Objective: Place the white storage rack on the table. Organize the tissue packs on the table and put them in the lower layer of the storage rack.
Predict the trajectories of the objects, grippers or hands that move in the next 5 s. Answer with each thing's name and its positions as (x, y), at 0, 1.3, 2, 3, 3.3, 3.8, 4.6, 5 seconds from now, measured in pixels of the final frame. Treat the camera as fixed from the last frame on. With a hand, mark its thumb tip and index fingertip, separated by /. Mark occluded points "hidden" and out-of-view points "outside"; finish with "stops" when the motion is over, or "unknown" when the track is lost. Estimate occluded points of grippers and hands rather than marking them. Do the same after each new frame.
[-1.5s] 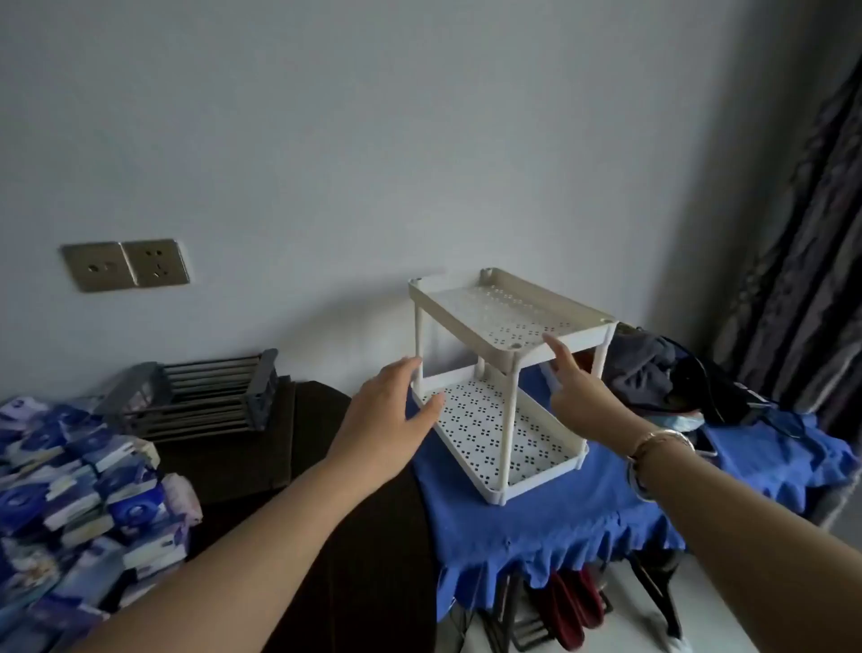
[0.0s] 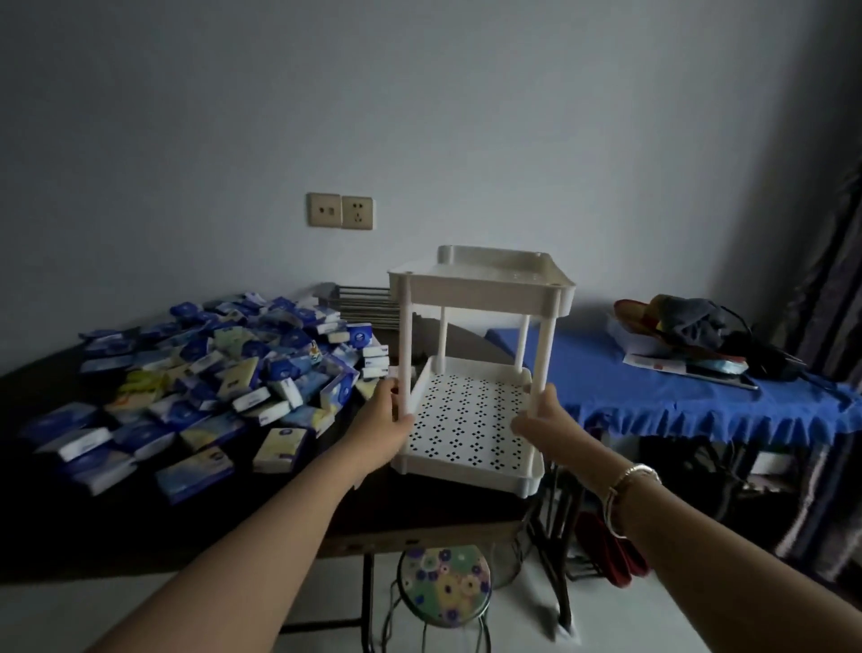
white two-tier storage rack: (477, 366) (486, 340) (477, 344) (477, 344) (477, 344) (477, 344) (479, 347) (485, 369)
bunch of blue and pale yellow tissue packs: (280, 450) (278, 455) (211, 437) (227, 439) (224, 442) (303, 420) (426, 391) (388, 403)
left hand: (412, 410)/(408, 381) (303, 469)/(283, 444) (203, 425)/(203, 410) (220, 411)/(231, 406) (224, 411)/(223, 404) (301, 382)/(297, 391) (374, 397)/(368, 386) (348, 440)/(345, 436)
right hand: (512, 427)/(526, 393) (366, 433)/(367, 422) (259, 456)/(258, 421) (290, 411)/(290, 391) (289, 428)/(296, 404) (309, 429)/(309, 411) (421, 404)/(435, 376) (391, 417)/(392, 382)

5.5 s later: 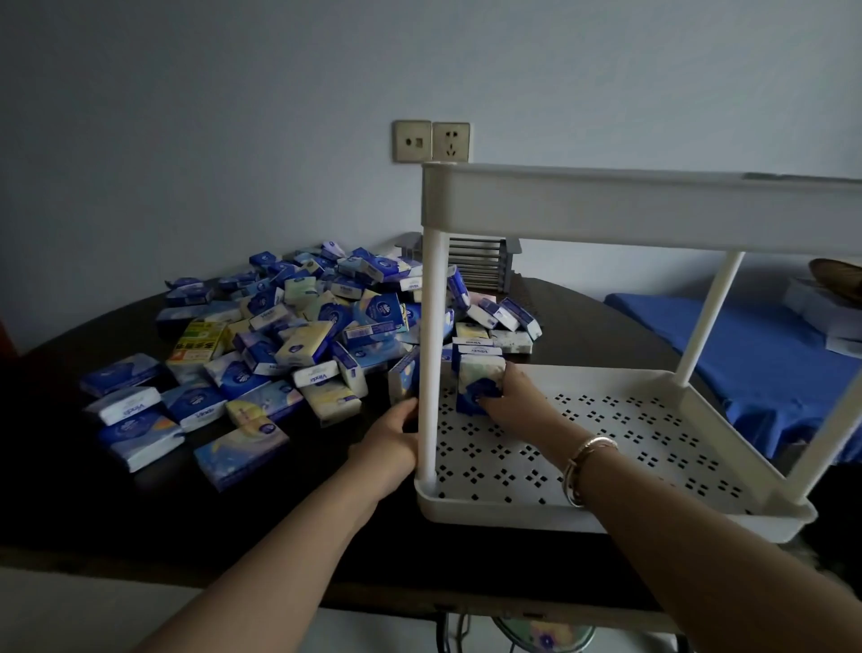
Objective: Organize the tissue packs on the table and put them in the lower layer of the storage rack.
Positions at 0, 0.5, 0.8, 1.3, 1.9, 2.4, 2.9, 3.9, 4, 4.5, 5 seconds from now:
bunch of blue and pale yellow tissue packs: (480, 378) (463, 381) (463, 371) stops
bunch of blue and orange tissue packs: (241, 452) (241, 452) (241, 452) (269, 443) (243, 430) (199, 425) (191, 426) (509, 468) (535, 462) (534, 415) (472, 412)
left hand: (451, 430)/(426, 403) (434, 437)/(438, 419) (430, 417)/(421, 399) (276, 466)/(257, 428) (209, 394)/(218, 382) (168, 387)/(166, 379) (186, 393)/(155, 381) (461, 347)/(549, 386) (512, 361)/(619, 407) (374, 394)/(404, 377) (409, 349)/(451, 375)
right hand: (480, 399)/(487, 370) (468, 393)/(476, 382) (490, 404)/(503, 381) (339, 476)/(316, 467) (306, 415)/(332, 379) (240, 423)/(223, 420) (256, 439)/(258, 398) (481, 548)/(510, 397) (492, 514)/(527, 398) (537, 422)/(522, 385) (474, 419)/(482, 377)

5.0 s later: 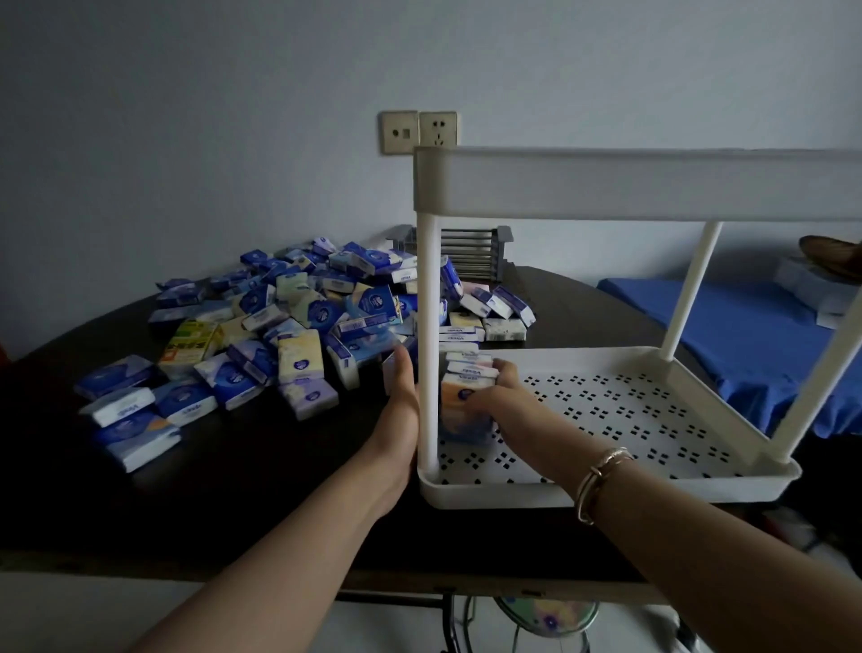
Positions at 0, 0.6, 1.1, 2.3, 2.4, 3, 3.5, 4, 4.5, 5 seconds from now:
bunch of lavender and cream tissue packs: (308, 396) (308, 396) hidden (200, 407) (196, 408) (227, 408) (307, 430) (526, 428) (535, 406) (475, 430)
left hand: (401, 338)/(444, 363) (417, 347)/(469, 378) (302, 381)/(314, 363) (216, 412)/(200, 399) (213, 415)/(191, 398) (218, 380)/(240, 371) (332, 471)/(286, 382) (570, 467)/(526, 411) (463, 467)/(417, 414) (465, 470)/(464, 416)
right hand: (469, 406)/(476, 364) (470, 423)/(469, 376) (470, 439)/(456, 408) (277, 356)/(301, 333) (263, 370)/(298, 328) (229, 428)/(231, 373) (352, 457)/(329, 365) (511, 437)/(518, 397) (529, 432)/(528, 345) (457, 466)/(448, 364)

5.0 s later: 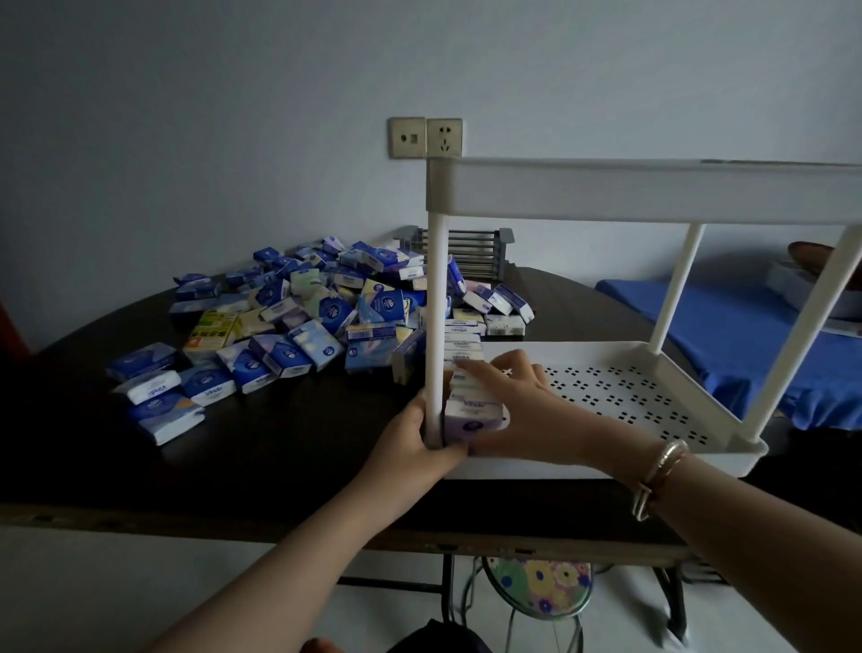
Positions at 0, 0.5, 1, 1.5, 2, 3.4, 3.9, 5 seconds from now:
bunch of dark blue tissue packs: (167, 416) (167, 416) (167, 416) (189, 428) (212, 440) (272, 415) (342, 371) (546, 373)
left hand: (465, 444)/(465, 396) (464, 443)/(469, 404) (406, 435)/(385, 361) (224, 412)/(193, 354) (223, 438)/(223, 405) (257, 371)/(261, 379) (298, 328)/(348, 342) (518, 352)/(498, 317)
right hand: (458, 440)/(452, 350) (444, 447)/(452, 406) (497, 402)/(485, 355) (283, 408)/(283, 378) (254, 392)/(258, 342) (364, 377)/(360, 348) (374, 388)/(378, 351) (544, 391)/(548, 344)

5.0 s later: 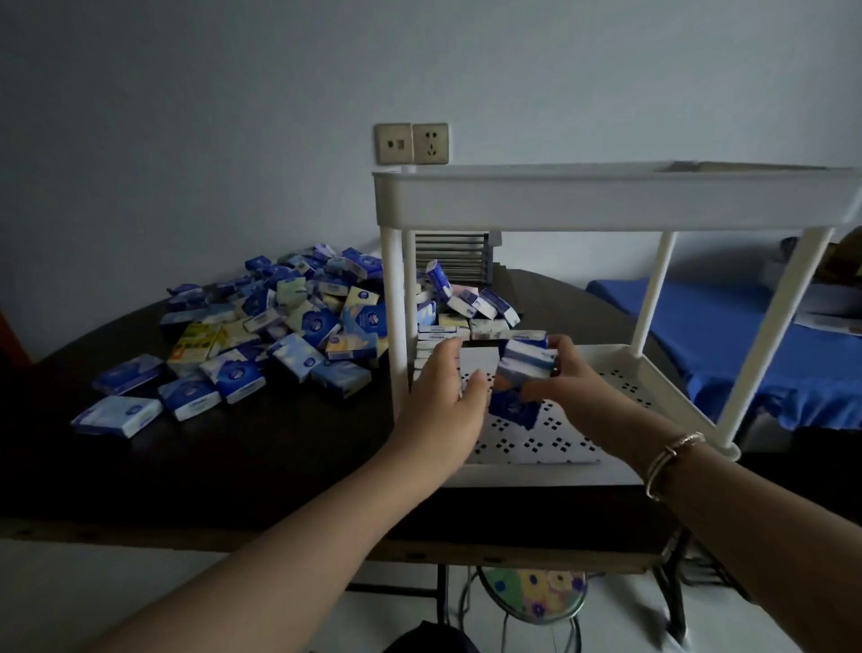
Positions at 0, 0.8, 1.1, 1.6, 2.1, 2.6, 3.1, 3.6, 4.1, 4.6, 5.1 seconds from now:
bunch of dark blue tissue packs: (523, 380) (489, 359) (480, 357) stops
bunch of light and dark blue tissue packs: (117, 416) (117, 416) (117, 416) (117, 416) (117, 416) (117, 416) (170, 431) (192, 431) (268, 469) (256, 436) (496, 410)
left hand: (485, 361)/(469, 326) (457, 349)/(439, 321) (453, 354)/(438, 321) (496, 320)/(496, 300) (296, 400)/(316, 398) (164, 427)/(111, 394) (195, 429)/(161, 413) (212, 445)/(167, 405) (266, 518)/(271, 448) (260, 487)/(264, 399) (539, 428)/(494, 365)
right hand: (519, 398)/(524, 350) (489, 380)/(509, 344) (486, 381)/(496, 370) (533, 359)/(524, 329) (352, 422)/(317, 390) (278, 412)/(286, 368) (198, 412)/(191, 364) (210, 465)/(206, 425) (295, 488)/(285, 431) (280, 479)/(291, 393) (485, 409)/(498, 374)

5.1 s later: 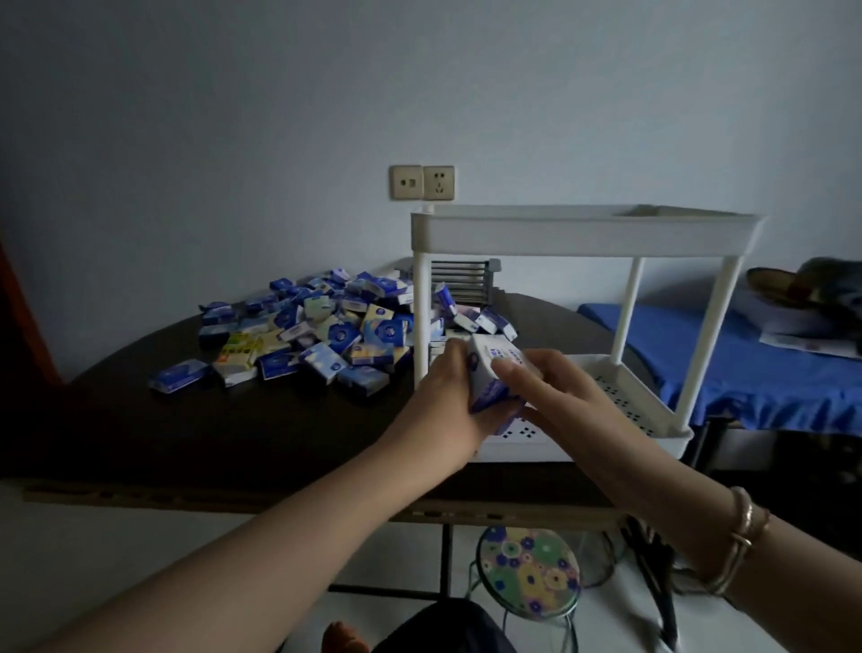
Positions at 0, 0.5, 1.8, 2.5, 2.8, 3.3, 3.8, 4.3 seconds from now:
bunch of light and dark blue tissue packs: (496, 377) (529, 380) (487, 384) stops
light blue tissue pack: (325, 361) (325, 361) (325, 361) (325, 361) (325, 361) (325, 361) (306, 402) (306, 423)
pair of orange and blue tissue packs: (366, 369) (366, 369) (366, 369) (366, 369) (366, 369) (357, 367) (326, 411) (330, 413)
left hand: (526, 392)/(494, 348) (502, 408)/(497, 336) (465, 386)/(470, 351) (292, 404)/(304, 385) (289, 413)/(281, 377) (276, 415)/(270, 363) (287, 419)/(287, 383) (311, 422)/(285, 408)
right hand: (489, 366)/(497, 358) (531, 393)/(528, 354) (498, 401)/(506, 379) (340, 395)/(330, 378) (322, 399)/(331, 363) (331, 398)/(333, 368) (318, 436)/(321, 368) (319, 430)/(328, 392)

